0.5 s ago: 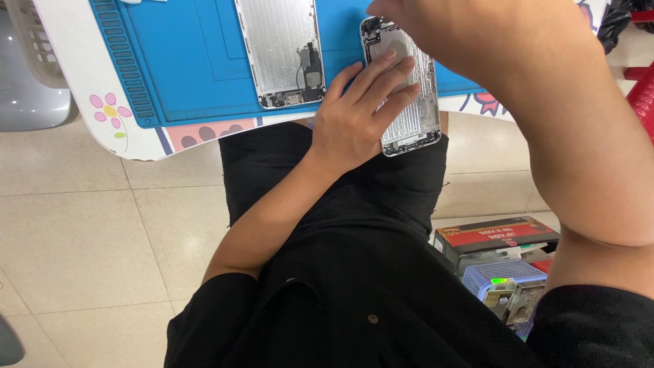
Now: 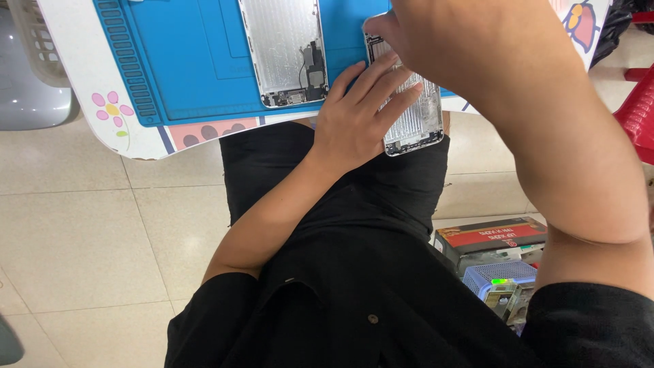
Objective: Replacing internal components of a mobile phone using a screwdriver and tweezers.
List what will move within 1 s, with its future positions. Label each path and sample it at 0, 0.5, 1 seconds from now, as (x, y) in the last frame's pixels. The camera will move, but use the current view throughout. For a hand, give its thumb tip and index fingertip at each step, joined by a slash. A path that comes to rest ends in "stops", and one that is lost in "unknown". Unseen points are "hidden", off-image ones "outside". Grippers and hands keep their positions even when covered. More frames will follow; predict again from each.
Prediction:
slim metal tweezers: hidden (408, 7) outside
left hand: (391, 103)/(415, 88) (401, 102)/(417, 87) (404, 97)/(417, 83)

